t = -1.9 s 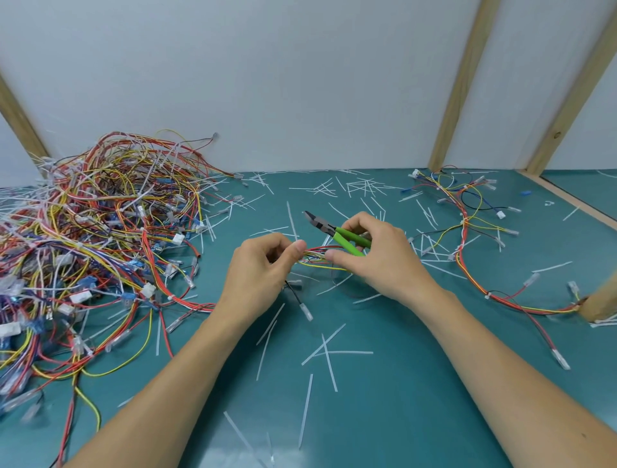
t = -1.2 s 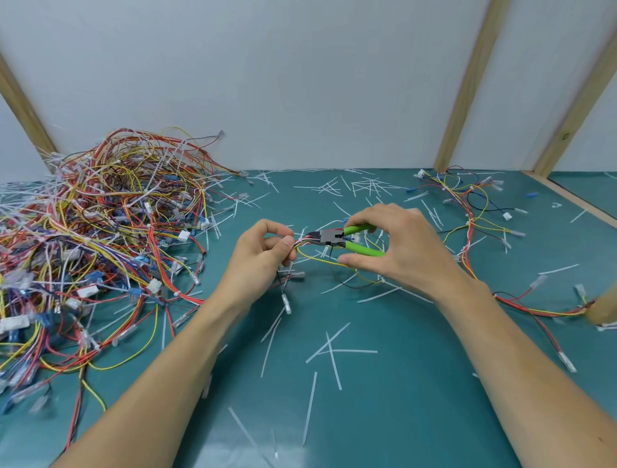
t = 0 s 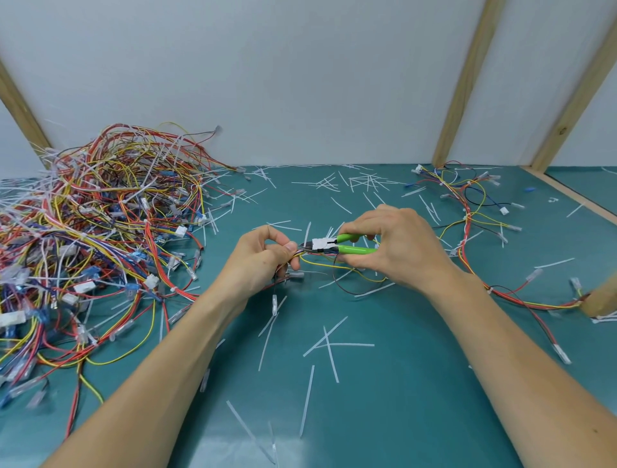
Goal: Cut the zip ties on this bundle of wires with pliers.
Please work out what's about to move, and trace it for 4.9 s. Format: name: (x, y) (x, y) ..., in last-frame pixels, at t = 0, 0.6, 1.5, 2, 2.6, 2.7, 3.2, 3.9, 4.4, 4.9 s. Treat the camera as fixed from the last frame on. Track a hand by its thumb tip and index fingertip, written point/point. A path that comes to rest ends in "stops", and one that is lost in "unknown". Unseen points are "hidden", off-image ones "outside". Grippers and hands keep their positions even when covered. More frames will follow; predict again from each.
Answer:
green-handled cutting pliers: (340, 245) (339, 243) (374, 218) (372, 205) (368, 203) (372, 204) (383, 207) (402, 208) (376, 193) (351, 228)
multicolored wire bundle: (297, 256) (296, 255) (318, 238) (329, 245) (323, 255) (326, 256) (327, 264) (339, 261) (319, 255) (322, 265)
left hand: (292, 245)/(287, 248) (291, 245)/(287, 248) (305, 239)/(315, 231) (322, 244)/(321, 241) (264, 210)/(255, 194) (257, 210)/(259, 197) (282, 212)/(291, 205) (319, 256)/(321, 263) (309, 244)/(310, 240) (311, 255)/(311, 256)
right hand: (336, 255)/(338, 239) (337, 253)/(338, 239) (350, 230)/(357, 226) (342, 225)/(345, 214) (340, 231)/(342, 213) (345, 230)/(347, 210) (356, 227)/(365, 208) (372, 224)/(368, 214) (353, 205)/(359, 200) (332, 238)/(344, 231)

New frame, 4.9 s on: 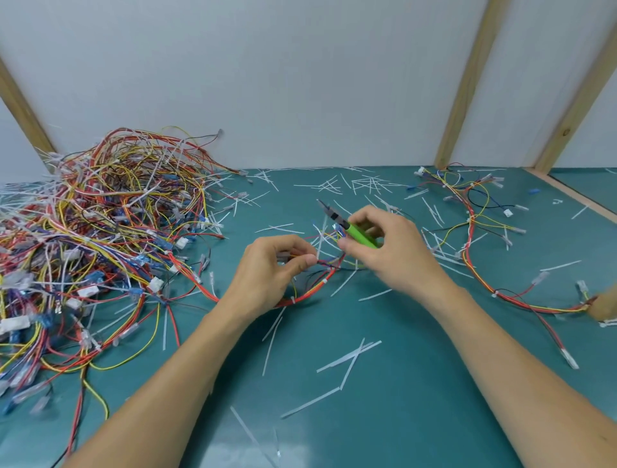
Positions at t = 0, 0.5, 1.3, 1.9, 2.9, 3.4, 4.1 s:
green-handled cutting pliers: (355, 232) (340, 239) (335, 235) (351, 240) (349, 247) (347, 249) (342, 254)
multicolored wire bundle: (326, 268) (321, 267) (312, 259) (305, 255) (311, 260) stops
left hand: (314, 259)/(315, 260) (320, 252)/(313, 237) (314, 237)/(311, 245) (298, 231)/(292, 235) (302, 244)/(298, 243) (298, 243)/(295, 241) (296, 242)/(293, 241)
right hand: (336, 242)/(347, 235) (327, 261)/(334, 247) (313, 248)/(330, 239) (338, 255)/(344, 237) (335, 258)/(345, 246) (331, 258)/(342, 254) (333, 260)/(342, 264)

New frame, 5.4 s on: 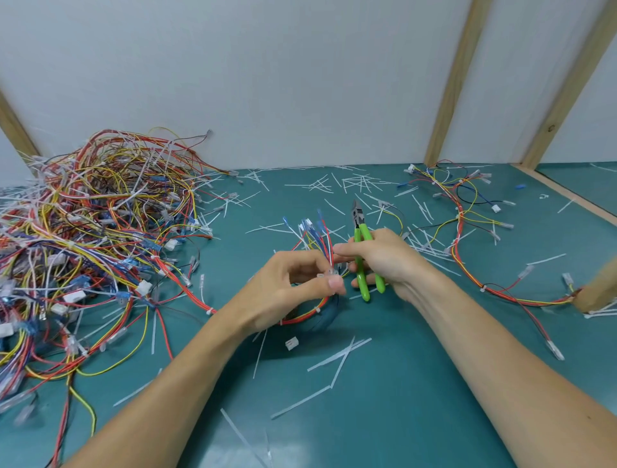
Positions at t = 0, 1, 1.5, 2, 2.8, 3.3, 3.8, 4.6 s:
green-handled cutting pliers: (362, 237) (348, 220) (393, 212) (378, 220) (391, 218) (372, 225) (371, 218) (334, 241)
multicolored wire bundle: (326, 278) (309, 278) (283, 273) (274, 280) (277, 295) (273, 288) (270, 281) (286, 288)
left hand: (344, 276)/(335, 287) (297, 232)/(300, 230) (266, 215)/(281, 224) (267, 225)/(283, 219) (287, 255)/(302, 256) unknown
right hand: (331, 248)/(342, 250) (318, 253)/(329, 230) (369, 228)/(378, 215) (342, 228)/(357, 221) (362, 241)/(377, 222) (356, 252)/(366, 239) (356, 232)/(363, 230) (319, 258)/(317, 250)

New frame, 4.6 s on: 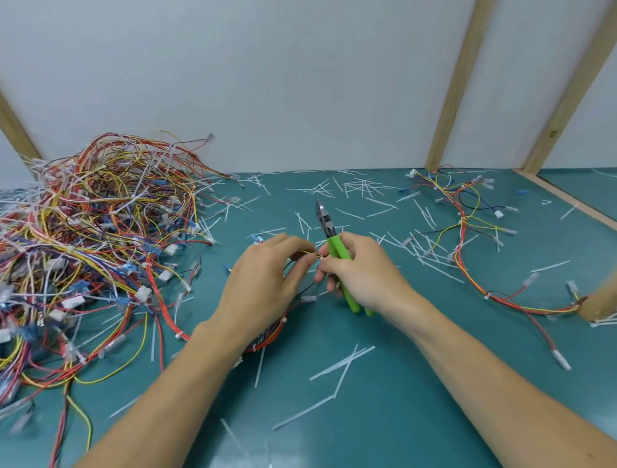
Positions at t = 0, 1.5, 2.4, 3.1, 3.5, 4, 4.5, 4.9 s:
green-handled cutting pliers: (336, 247) (340, 241) (339, 255) (344, 267) (345, 269) (359, 258) (373, 258) (370, 289)
multicolored wire bundle: (287, 294) (276, 302) (278, 308) (277, 313) (278, 313) (277, 305) stops
left hand: (312, 256)/(316, 251) (278, 238)/(287, 253) (294, 249)/(293, 263) (292, 244)/(294, 262) (293, 247)/(297, 265) (273, 233)/(286, 243) (251, 230)/(264, 235) (291, 236)/(295, 235)
right hand: (322, 264)/(320, 256) (328, 241)/(346, 240) (332, 262)/(342, 245) (337, 272)/(351, 266) (345, 274)/(355, 266) (347, 248)/(375, 257) (360, 253)/(388, 246) (334, 243)/(346, 247)

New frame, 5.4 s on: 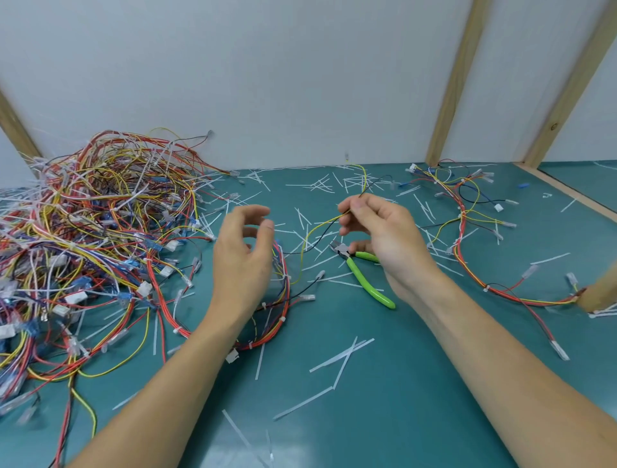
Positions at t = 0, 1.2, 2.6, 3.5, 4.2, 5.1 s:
multicolored wire bundle: (283, 290) (278, 243) (309, 235) (301, 246) (324, 226) (332, 224)
left hand: (267, 220)/(271, 214) (288, 224)/(283, 218) (308, 240)/(302, 220) (296, 234)/(301, 231) (292, 224)/(297, 231) (317, 249)/(316, 259)
right hand: (351, 202)/(338, 213) (357, 197)/(366, 233) (323, 225)/(311, 216) (293, 258)/(293, 268) (324, 225)/(315, 226) (337, 218)/(328, 222)

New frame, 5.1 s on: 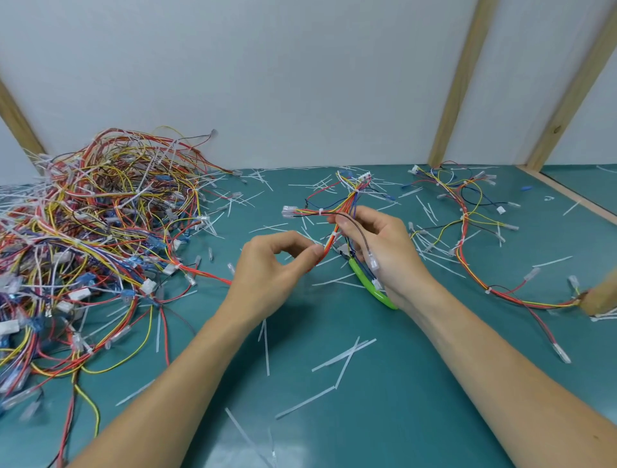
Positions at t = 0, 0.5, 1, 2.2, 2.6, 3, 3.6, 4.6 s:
multicolored wire bundle: (335, 224) (323, 226) (303, 223) (325, 223) (335, 220) (333, 206) (358, 213) (395, 237)
left hand: (320, 248)/(319, 259) (317, 261)/(321, 261) (304, 232)/(308, 228) (312, 242)/(308, 246) (308, 235)/(298, 218) (297, 225)/(298, 236) (313, 246)/(310, 247) (269, 222)/(274, 223)
right hand: (340, 218)/(331, 222) (316, 238)/(312, 234) (309, 234)/(311, 245) (311, 229)/(315, 248) (340, 214)/(336, 224) (344, 205)/(345, 215) (367, 194)/(359, 204) (387, 198)/(383, 221)

